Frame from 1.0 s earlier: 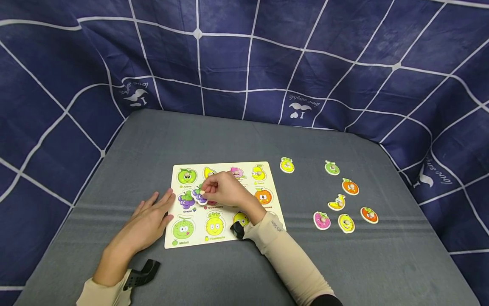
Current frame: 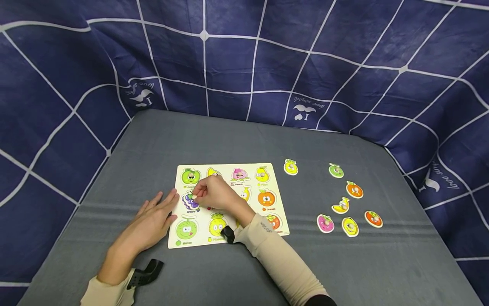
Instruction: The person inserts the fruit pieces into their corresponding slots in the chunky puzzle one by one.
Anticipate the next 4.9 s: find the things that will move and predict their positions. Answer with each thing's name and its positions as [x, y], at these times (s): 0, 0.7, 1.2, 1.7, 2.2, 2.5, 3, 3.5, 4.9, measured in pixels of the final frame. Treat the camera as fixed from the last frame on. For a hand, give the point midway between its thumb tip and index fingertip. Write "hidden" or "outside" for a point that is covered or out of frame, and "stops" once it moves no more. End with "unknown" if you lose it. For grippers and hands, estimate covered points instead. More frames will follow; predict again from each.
right hand: [189, 201] [187, 202] [186, 202] [190, 200] [198, 199] [205, 197] [217, 195] [226, 196] [255, 197]

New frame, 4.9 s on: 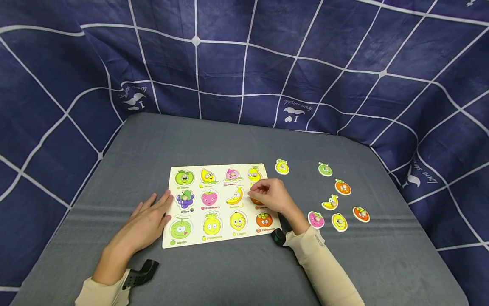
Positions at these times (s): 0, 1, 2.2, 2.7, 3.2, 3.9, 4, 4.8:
right hand: [247, 195] [268, 200] [294, 202] [303, 207] [311, 214] [317, 221] stops

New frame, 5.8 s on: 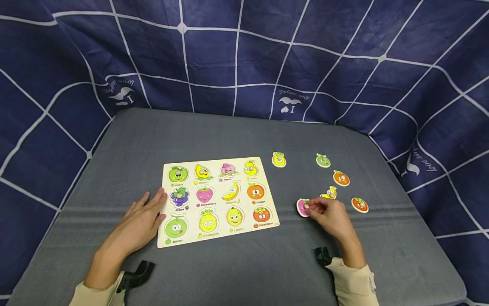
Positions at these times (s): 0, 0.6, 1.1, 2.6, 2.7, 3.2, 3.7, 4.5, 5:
pink strawberry puzzle piece: [304, 207] [296, 206] [288, 204] [267, 198] [265, 198] [258, 197] [254, 195] [242, 196] [235, 195]
right hand: [307, 211] [298, 210] [289, 208] [267, 201] [266, 200] [259, 199] [254, 199] [240, 197] [234, 197]

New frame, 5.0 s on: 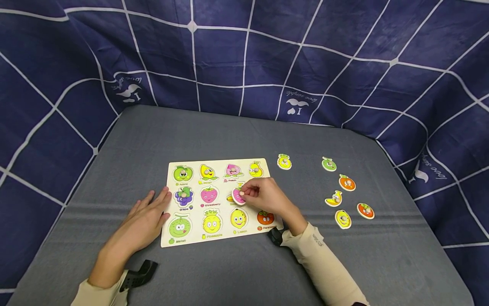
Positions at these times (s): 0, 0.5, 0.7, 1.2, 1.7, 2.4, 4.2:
pink strawberry puzzle piece: [240, 196] [234, 196] [232, 197] [227, 195] [221, 195] [215, 196] [209, 195]
right hand: [238, 198] [233, 198] [232, 198] [226, 197] [219, 196] [213, 197] [205, 196]

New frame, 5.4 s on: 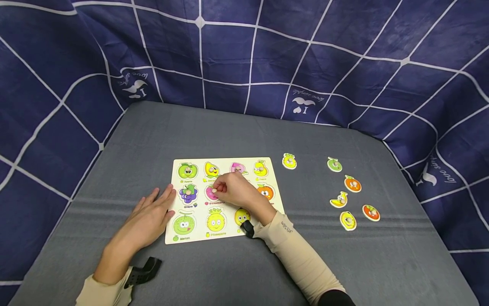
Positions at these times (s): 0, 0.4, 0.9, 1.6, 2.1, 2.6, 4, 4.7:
right hand: [210, 194] [212, 192] [222, 187] [237, 186] [249, 188] [256, 188] [280, 191] [291, 192]

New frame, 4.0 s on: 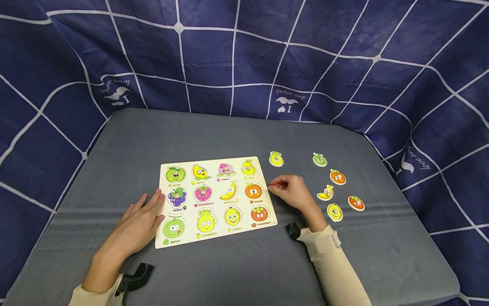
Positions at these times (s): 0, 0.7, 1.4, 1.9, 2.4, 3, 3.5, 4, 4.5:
right hand: [267, 188] [278, 189] [290, 190] [300, 190] [307, 190] [314, 190] [322, 191] [328, 194] [330, 195]

